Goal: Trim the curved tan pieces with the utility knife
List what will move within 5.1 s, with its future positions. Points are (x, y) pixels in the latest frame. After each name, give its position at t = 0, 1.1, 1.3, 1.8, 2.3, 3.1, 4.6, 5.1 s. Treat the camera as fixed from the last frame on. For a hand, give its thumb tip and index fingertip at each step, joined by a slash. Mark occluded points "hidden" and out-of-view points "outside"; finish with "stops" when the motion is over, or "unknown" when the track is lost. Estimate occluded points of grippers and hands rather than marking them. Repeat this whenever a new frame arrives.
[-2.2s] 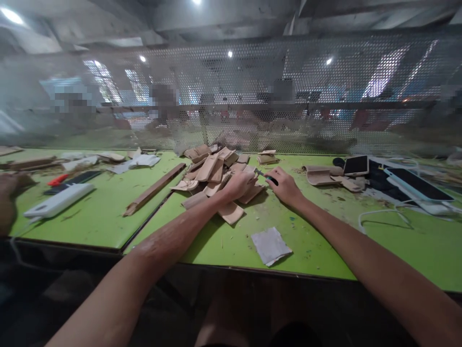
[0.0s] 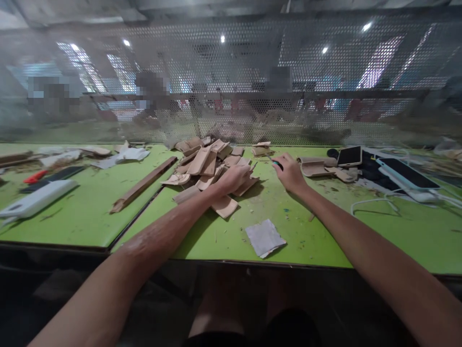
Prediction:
black and teal utility knife: (282, 168) (271, 174) (271, 175) (274, 173) (275, 172) (270, 175) (280, 168) (270, 174)
right hand: (273, 164)/(269, 161) (262, 171)/(257, 169) (261, 172)/(256, 170) (265, 169)/(260, 166) (267, 169)/(261, 166) (261, 172)/(255, 169) (269, 165)/(265, 162) (262, 172)/(257, 169)

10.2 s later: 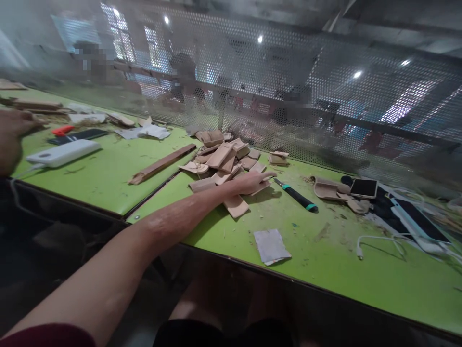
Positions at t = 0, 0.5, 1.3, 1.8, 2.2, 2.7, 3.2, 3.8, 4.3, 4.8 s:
black and teal utility knife: (297, 197) (297, 197) (294, 195) (288, 187) (289, 190) (284, 190) (291, 190) (286, 191) stops
left hand: (270, 182)/(275, 176) (271, 183)/(273, 173) (270, 182)/(264, 183) (268, 182)/(263, 182) (267, 181)/(262, 181) (265, 176)/(260, 178) stops

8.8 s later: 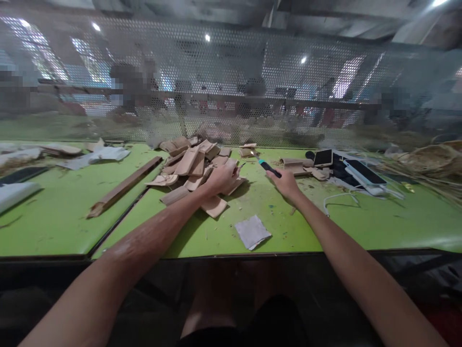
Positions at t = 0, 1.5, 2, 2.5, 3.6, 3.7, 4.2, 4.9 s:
black and teal utility knife: (269, 169) (258, 174) stops
right hand: (267, 171)/(268, 175) (258, 178)/(260, 180) (261, 175)/(262, 178) (258, 179)/(258, 182) stops

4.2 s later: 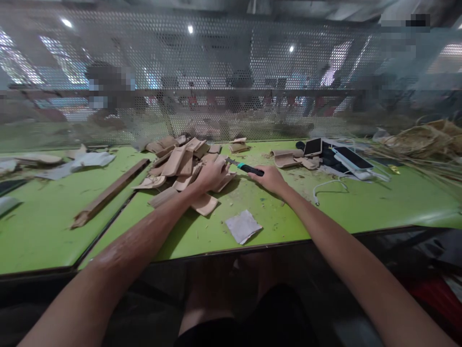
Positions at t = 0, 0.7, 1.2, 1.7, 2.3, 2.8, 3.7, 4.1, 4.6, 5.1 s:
black and teal utility knife: (249, 169) (250, 168) (249, 168) (257, 163) (249, 168) (249, 169) (250, 166) (259, 159) (247, 168) (249, 167)
right hand: (249, 174)/(252, 174) (249, 172)/(251, 175) (249, 173)/(250, 177) (256, 167)/(258, 170) (248, 174)/(250, 176) (248, 174)/(250, 177) (249, 171)/(252, 173) (257, 163)/(261, 171) (247, 173)/(250, 177) (249, 171)/(252, 174)

